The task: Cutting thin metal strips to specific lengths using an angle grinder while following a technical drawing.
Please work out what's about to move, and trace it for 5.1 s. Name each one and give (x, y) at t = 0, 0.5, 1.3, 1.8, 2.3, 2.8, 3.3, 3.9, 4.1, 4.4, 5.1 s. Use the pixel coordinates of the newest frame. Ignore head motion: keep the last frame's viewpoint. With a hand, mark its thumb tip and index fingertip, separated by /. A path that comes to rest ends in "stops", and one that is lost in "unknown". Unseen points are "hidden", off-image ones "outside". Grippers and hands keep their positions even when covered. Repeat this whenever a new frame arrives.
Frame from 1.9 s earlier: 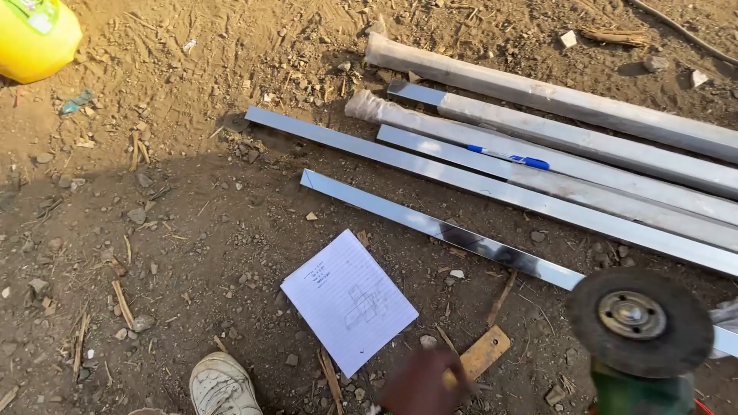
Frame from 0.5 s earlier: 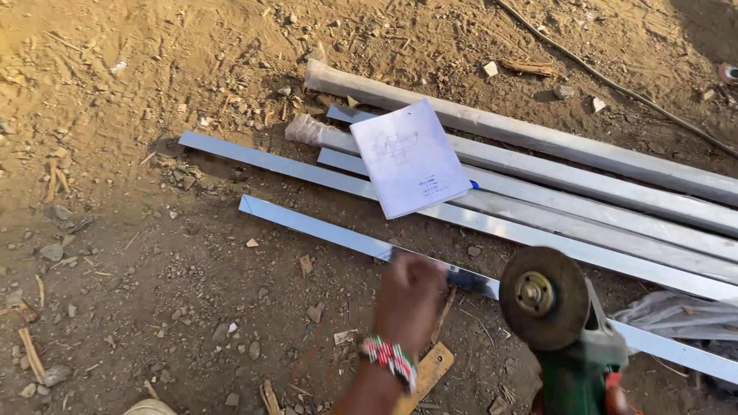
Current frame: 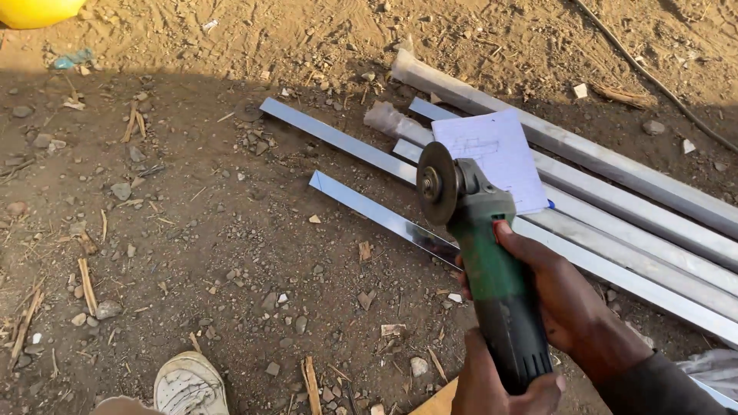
green angle grinder: (484, 259) (386, 198) (405, 215) (468, 261) (473, 284) (484, 288) (549, 323) (604, 391) (564, 381) (506, 344) (465, 328)
shiny square metal tube with marked end: (438, 247) (438, 247) (442, 243) (503, 284) (453, 252) (454, 252) (481, 270) (480, 297) (460, 283) (438, 270) (436, 265)
left hand: (527, 341)/(482, 317) (439, 270)/(413, 259) (315, 221)/(315, 184) (391, 250)/(392, 228) (396, 248)/(396, 228) (399, 249)/(399, 231) (402, 264)/(411, 230) (402, 289)/(408, 260) (400, 281)/(403, 257) (394, 274)/(397, 260) (391, 271)/(390, 262)

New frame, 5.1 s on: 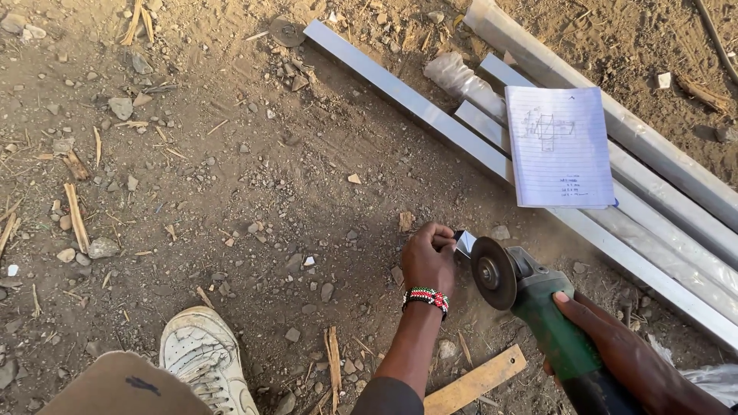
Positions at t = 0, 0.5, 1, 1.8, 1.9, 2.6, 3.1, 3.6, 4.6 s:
green angle grinder: (553, 329) (551, 325) (552, 324) (551, 326) (552, 326) (549, 323) (548, 323) (549, 315) (545, 299)
shiny square metal tube with marked end: (466, 243) (464, 244) (465, 244) (465, 243) (464, 244) (463, 245) (462, 244) (463, 245) (509, 294)
right hand: (548, 334)/(538, 294) (545, 326)/(536, 296) (546, 319)/(537, 296) (544, 313)/(536, 305) (544, 313)/(535, 306) (543, 301)/(533, 307) (546, 294)/(534, 309) (548, 283)/(536, 306) (546, 262)/(531, 302)

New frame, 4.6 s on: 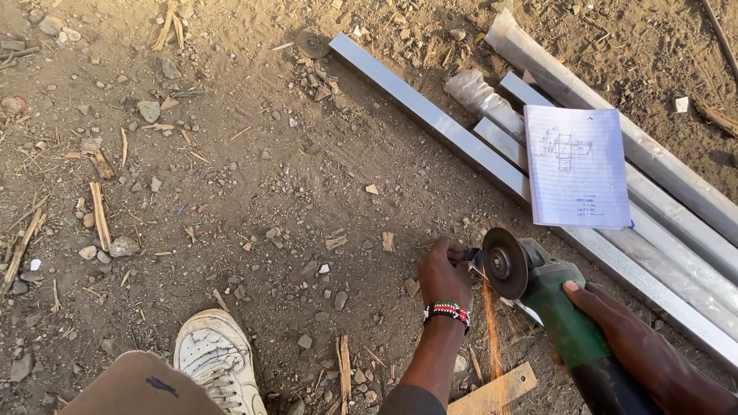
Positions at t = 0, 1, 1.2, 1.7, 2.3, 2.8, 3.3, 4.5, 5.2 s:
green angle grinder: (565, 318) (571, 322) (573, 330) (572, 346) (571, 334) (564, 328) (561, 313) (555, 291) outside
shiny square metal tube with marked end: (525, 310) (528, 311) (482, 263) (484, 264) (483, 264) (481, 263) (480, 260) (520, 298) (607, 356)
left hand: (465, 267)/(464, 254) (468, 263)/(469, 263) (468, 265)/(469, 263) (464, 267)/(467, 262) (463, 268)/(468, 260) (466, 266)/(469, 262) (463, 267)/(468, 260) (468, 266)/(470, 262) (582, 335)/(566, 335)
right hand: (567, 281)/(550, 320) (573, 283)/(559, 320) (573, 290)/(564, 320) (559, 314)/(565, 318) (538, 316)/(556, 283) (530, 336)/(549, 273) (516, 342)/(532, 246) (536, 329)/(556, 255) outside/(699, 361)

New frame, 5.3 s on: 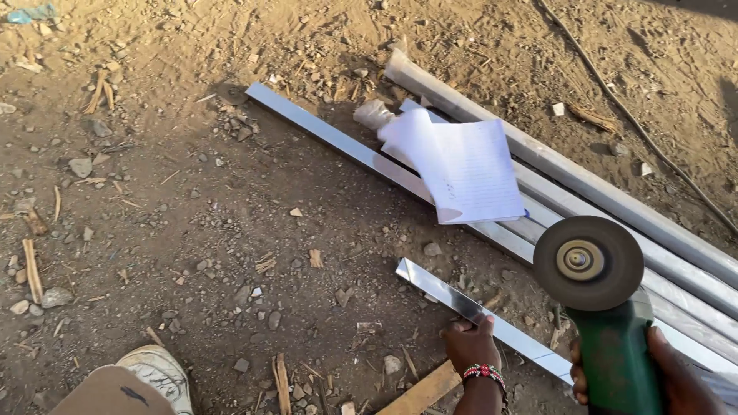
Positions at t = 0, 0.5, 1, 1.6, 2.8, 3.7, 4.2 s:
green angle grinder: (613, 340) (647, 383) (661, 329) (502, 308) (494, 315) (483, 298) (481, 305)
shiny square metal tube with marked end: (507, 334) (529, 348) (492, 363) (482, 351) (491, 371) (483, 362) (486, 367)
left hand: (489, 316)/(482, 321) (509, 322)/(497, 329) (521, 351)/(500, 351) (520, 353)/(488, 359) (518, 358)/(472, 350) (518, 360)/(474, 350) (517, 363)/(475, 356)
right hand: (650, 325)/(573, 337) (705, 394)/(603, 373) (623, 344)/(608, 317) (504, 334)/(468, 251) (503, 342)/(452, 266) (497, 328)/(440, 251) (492, 337)/(434, 259)

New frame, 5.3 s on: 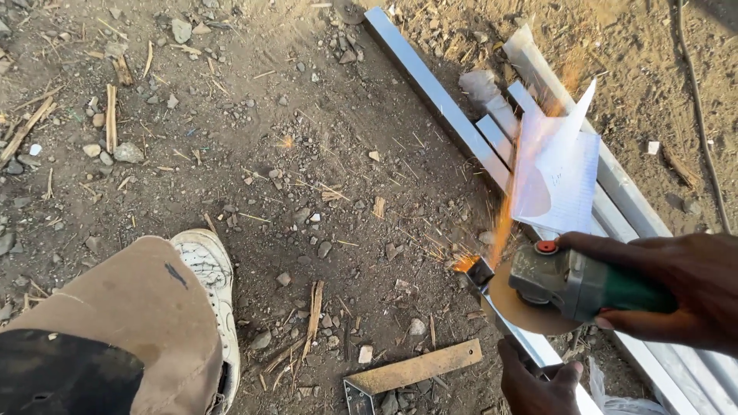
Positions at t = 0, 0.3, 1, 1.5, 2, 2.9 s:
green angle grinder: (597, 286) (594, 300) (592, 300) (590, 305) (583, 319) (636, 289)
shiny square metal tube with marked end: (537, 349) (542, 357) (538, 355) (541, 358) (545, 363) (525, 344)
left hand: (580, 365)/(534, 344) (579, 363)/(532, 350) (578, 363)/(533, 348) (577, 362)/(532, 345) (572, 359)/(525, 339) (546, 346)/(529, 355)
right hand: (601, 316)/(557, 237) (600, 331)/(556, 243) (596, 331)/(553, 245) (593, 332)/(547, 251) (583, 347)/(538, 261) (629, 308)/(607, 241)

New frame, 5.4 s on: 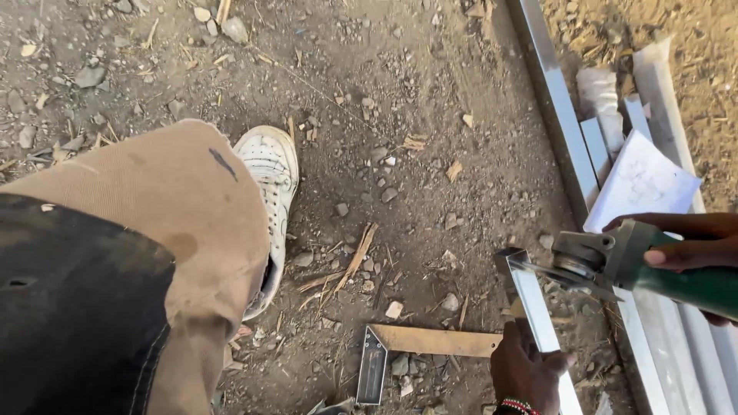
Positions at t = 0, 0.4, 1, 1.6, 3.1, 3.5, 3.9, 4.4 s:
green angle grinder: hidden (650, 268) (648, 268) (640, 265) (665, 260) (665, 260) (665, 265) (655, 263)

